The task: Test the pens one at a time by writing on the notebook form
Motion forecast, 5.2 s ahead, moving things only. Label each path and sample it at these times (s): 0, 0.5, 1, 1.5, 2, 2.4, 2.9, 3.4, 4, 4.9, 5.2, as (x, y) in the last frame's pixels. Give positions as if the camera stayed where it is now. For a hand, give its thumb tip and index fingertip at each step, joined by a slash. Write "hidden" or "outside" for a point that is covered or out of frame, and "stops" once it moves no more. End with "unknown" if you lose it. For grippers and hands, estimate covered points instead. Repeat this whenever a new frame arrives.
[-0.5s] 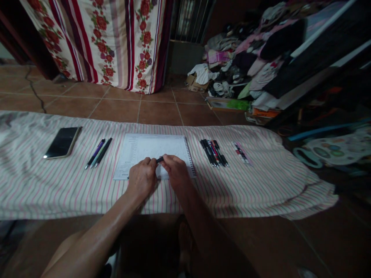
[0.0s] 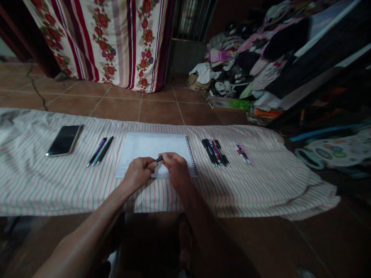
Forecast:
black pen barrel: (157, 161) (149, 160) (151, 161) (152, 160) (153, 160) (152, 159) (152, 159) (153, 160) (150, 162) (150, 165) (149, 165)
black pen tip section: (161, 158) (154, 157) (161, 154) (162, 153) (164, 152) (161, 151) (161, 151) (164, 151) (165, 151) (167, 152) (169, 152)
left hand: (156, 163)/(155, 172) (152, 161)/(154, 160) (154, 163)/(152, 156) (154, 163)/(155, 162) (156, 162)/(156, 161) (155, 161)/(157, 163) (155, 161)/(156, 163) (154, 162)/(156, 165) (155, 162)/(156, 158) (155, 163)/(157, 162) (155, 163)/(156, 163)
right hand: (163, 154)/(163, 155) (158, 153)/(157, 153) (161, 152)/(161, 153) (160, 154)/(160, 153) (158, 152)/(160, 152) (161, 153)/(165, 143) (161, 152)/(167, 143) (162, 153)/(166, 145) (166, 149)/(167, 146) (169, 149)/(169, 147) (170, 149)/(171, 146)

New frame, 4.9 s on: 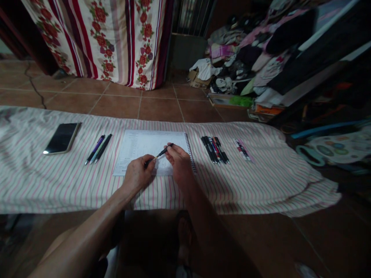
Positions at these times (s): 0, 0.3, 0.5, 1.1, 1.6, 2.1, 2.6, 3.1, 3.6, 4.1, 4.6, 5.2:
black pen tip section: (166, 150) (167, 150) (170, 148) (174, 150) (173, 150) (174, 150) (173, 149) (172, 146) stops
thin pen ink refill: (158, 156) (158, 156) (159, 154) (157, 154) (157, 153) (159, 152) (158, 152) (159, 151) (163, 153) (166, 153) (171, 151) (174, 151)
left hand: (154, 161)/(156, 160) (153, 161)/(155, 161) (153, 161)/(155, 161) (151, 160)/(152, 159) (151, 159)/(152, 159) (153, 158)/(154, 158) (152, 159)/(153, 159) (153, 158)/(154, 157) (158, 159)/(159, 158) (155, 160)/(157, 158) (152, 163)/(153, 160) (146, 162)/(149, 158)
right hand: (168, 147)/(168, 145) (169, 147)/(170, 144) (173, 145)/(173, 143) (175, 145)/(179, 142) (173, 149)/(176, 145) (172, 150)/(172, 146) (171, 152)/(170, 147) (169, 151)/(166, 148) (160, 154)/(159, 157) (169, 148)/(167, 149) (174, 145)/(175, 145) (175, 145)/(178, 144)

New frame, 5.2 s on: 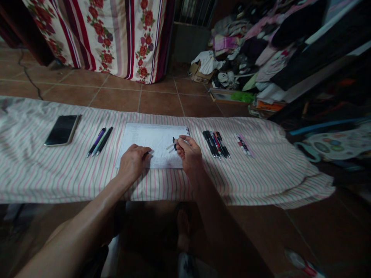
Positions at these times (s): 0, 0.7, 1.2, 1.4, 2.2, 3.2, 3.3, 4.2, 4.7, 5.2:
thin pen ink refill: (176, 144) (174, 145) (168, 146) (165, 145) (160, 143) (158, 145) (158, 146) (177, 155) (169, 148) (159, 146)
left hand: (149, 155)/(151, 151) (145, 152)/(147, 153) (142, 154)/(145, 150) (139, 154)/(142, 150) (135, 155)/(139, 152) (134, 156)/(141, 150) (131, 156)/(139, 150) (125, 152)/(132, 150) (127, 152)/(134, 150) (136, 151)/(141, 148)
right hand: (178, 138)/(181, 137) (176, 139)/(177, 138) (170, 140)/(170, 139) (168, 140)/(167, 139) (156, 139)/(160, 135) (163, 145)/(157, 137) (163, 144)/(158, 137) (178, 151)/(178, 144) (172, 143)/(170, 139) (164, 143)/(158, 139)

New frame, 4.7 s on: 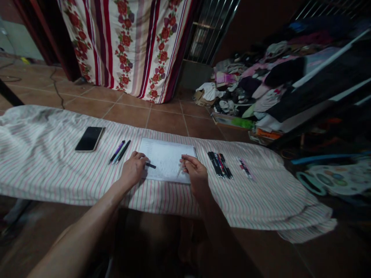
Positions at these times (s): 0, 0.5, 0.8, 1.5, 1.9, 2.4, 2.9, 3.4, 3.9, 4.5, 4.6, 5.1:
black pen barrel: (151, 165) (151, 165) (151, 165) (151, 165) (151, 165) (151, 165) (151, 165) (154, 165) (153, 158) (153, 160) (153, 160) (153, 157)
thin pen ink refill: (182, 164) (173, 162) (171, 162) (174, 163) (173, 162) (174, 161) (174, 160) (172, 160) (175, 160) (174, 160) (174, 160) (177, 158)
left hand: (144, 164)/(150, 163) (152, 164)/(156, 161) (155, 166)/(159, 163) (150, 167)/(156, 163) (152, 165)/(156, 163) (156, 166)/(158, 165) (156, 167)/(158, 164) (156, 165)/(158, 164) (155, 159)/(158, 157) (157, 161)/(157, 158) (157, 161)/(157, 157) (157, 160)/(156, 155)
right hand: (186, 160)/(183, 156) (177, 159)/(171, 156) (175, 160)/(170, 156) (176, 156)/(173, 155) (175, 156)/(174, 153) (176, 156)/(176, 153) (176, 155)/(176, 157) (175, 158)/(175, 156) (178, 157)/(178, 155) (177, 156)/(178, 155) (178, 156)/(178, 155) (181, 155)/(181, 154)

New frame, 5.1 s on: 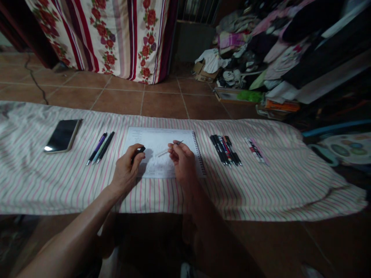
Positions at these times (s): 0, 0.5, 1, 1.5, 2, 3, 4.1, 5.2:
black pen barrel: (140, 150) (147, 156) (149, 156) (149, 157) (150, 157) (149, 156) stops
thin pen ink refill: (170, 149) (171, 148) (170, 149) (169, 149) (164, 152) (161, 150) stops
left hand: (143, 154)/(142, 148) (149, 159)/(151, 154) (152, 160)/(153, 155) (152, 160)/(154, 155) (152, 160)/(154, 155) (151, 160)/(154, 154) (148, 159)/(152, 153) (148, 160)/(153, 153)
right hand: (174, 145)/(174, 143) (177, 143)/(177, 141) (176, 143)/(175, 141) (174, 144)/(174, 141) (169, 145)/(169, 143) (162, 148)/(161, 146) stops

